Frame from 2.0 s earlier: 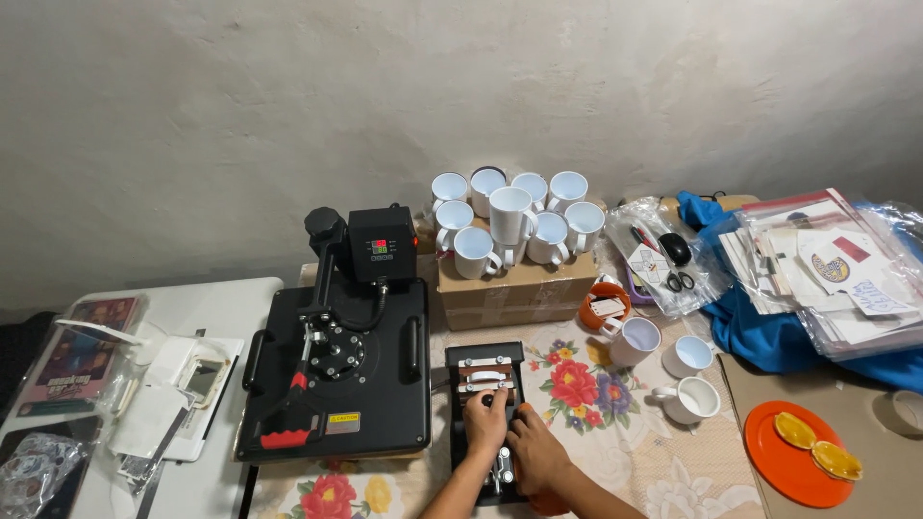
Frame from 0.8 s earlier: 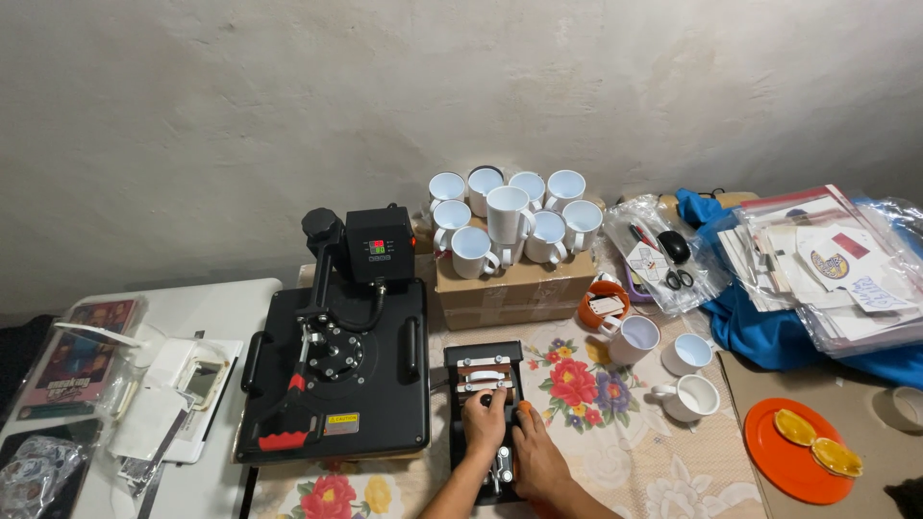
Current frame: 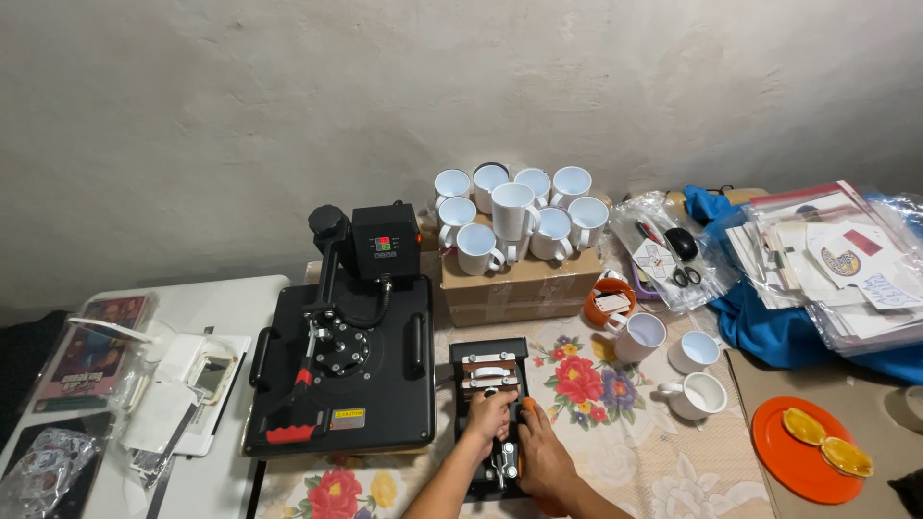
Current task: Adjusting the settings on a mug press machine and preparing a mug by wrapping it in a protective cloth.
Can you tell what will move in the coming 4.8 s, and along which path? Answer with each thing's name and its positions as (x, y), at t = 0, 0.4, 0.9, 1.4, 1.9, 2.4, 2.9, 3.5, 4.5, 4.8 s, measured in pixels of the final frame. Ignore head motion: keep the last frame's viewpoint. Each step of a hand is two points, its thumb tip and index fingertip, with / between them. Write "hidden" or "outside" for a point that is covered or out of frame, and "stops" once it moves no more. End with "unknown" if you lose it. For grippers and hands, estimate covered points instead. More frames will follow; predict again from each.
right hand: (524, 471)/(520, 437) (523, 472)/(518, 437) (515, 479)/(513, 431) (509, 478)/(501, 446) (496, 457)/(509, 445) (492, 454)/(495, 443) (523, 471)/(522, 413) (520, 489)/(527, 430) (532, 483)/(532, 447) (527, 496)/(533, 445)

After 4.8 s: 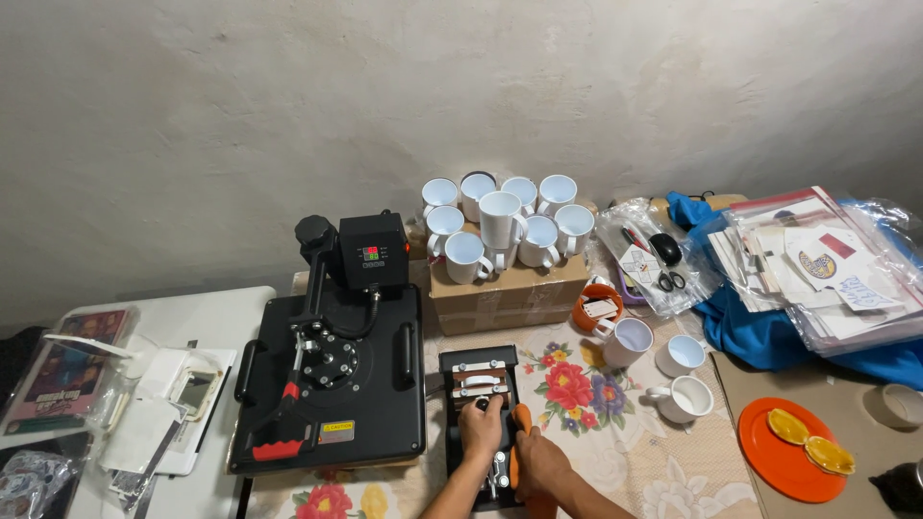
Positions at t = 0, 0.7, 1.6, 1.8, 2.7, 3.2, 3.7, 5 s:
orange cloth: (529, 458) (536, 464) (532, 462) (531, 465) (532, 462) (535, 457) (533, 455) (527, 440)
right hand: (518, 505)/(523, 452) (521, 498)/(525, 445) (499, 502)/(506, 402) (506, 518)/(507, 413) (511, 508)/(511, 429) (513, 491)/(514, 433) (495, 436)/(505, 423) (497, 429)/(505, 404)

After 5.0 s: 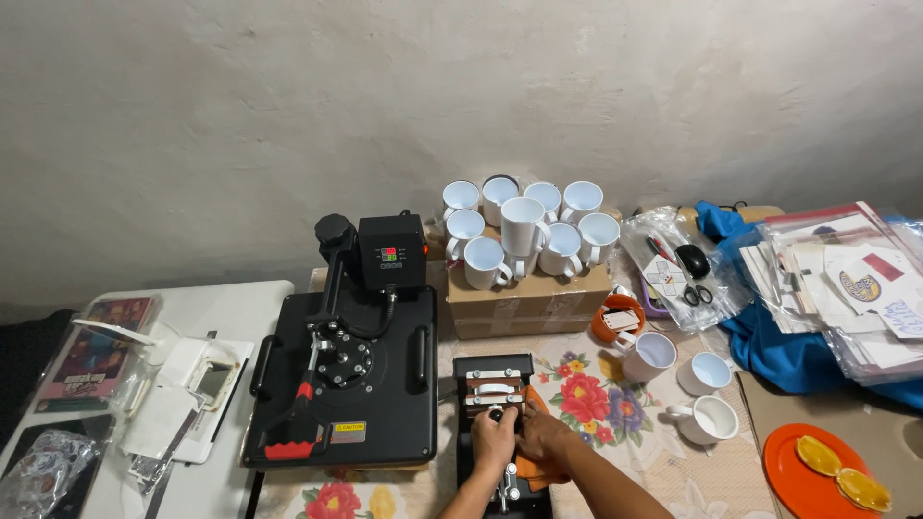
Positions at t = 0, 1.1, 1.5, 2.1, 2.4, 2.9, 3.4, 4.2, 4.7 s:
orange cloth: (539, 450) (539, 475) (537, 468) stops
right hand: (510, 438)/(519, 412) (524, 458)/(521, 439) (523, 463)/(522, 446) (513, 472)/(519, 439) (535, 439)/(538, 420) (519, 447)/(544, 413) (516, 453)/(542, 428) (506, 462)/(518, 433) (517, 469)/(521, 442)

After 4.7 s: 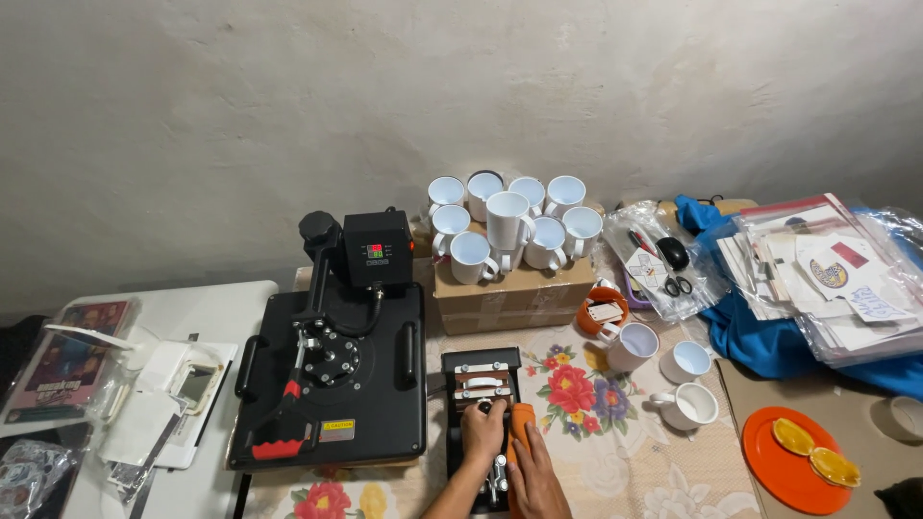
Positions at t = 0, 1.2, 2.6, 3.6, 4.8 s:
right hand: (508, 461)/(511, 434) (502, 499)/(505, 442) (505, 489)/(508, 439) stops

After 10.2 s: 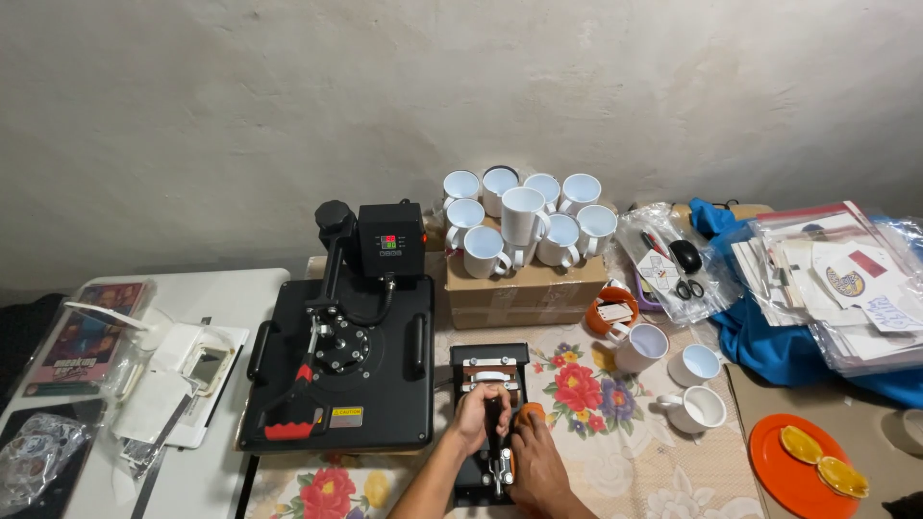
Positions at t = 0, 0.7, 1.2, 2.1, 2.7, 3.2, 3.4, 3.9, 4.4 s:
left hand: (495, 391)/(506, 406) (484, 398)/(504, 401) (484, 399)/(504, 405) (500, 389)/(498, 394) (502, 404)/(485, 405) (502, 400)/(485, 404) (498, 392)/(486, 402) (495, 389)/(489, 402) (500, 390)/(497, 401)

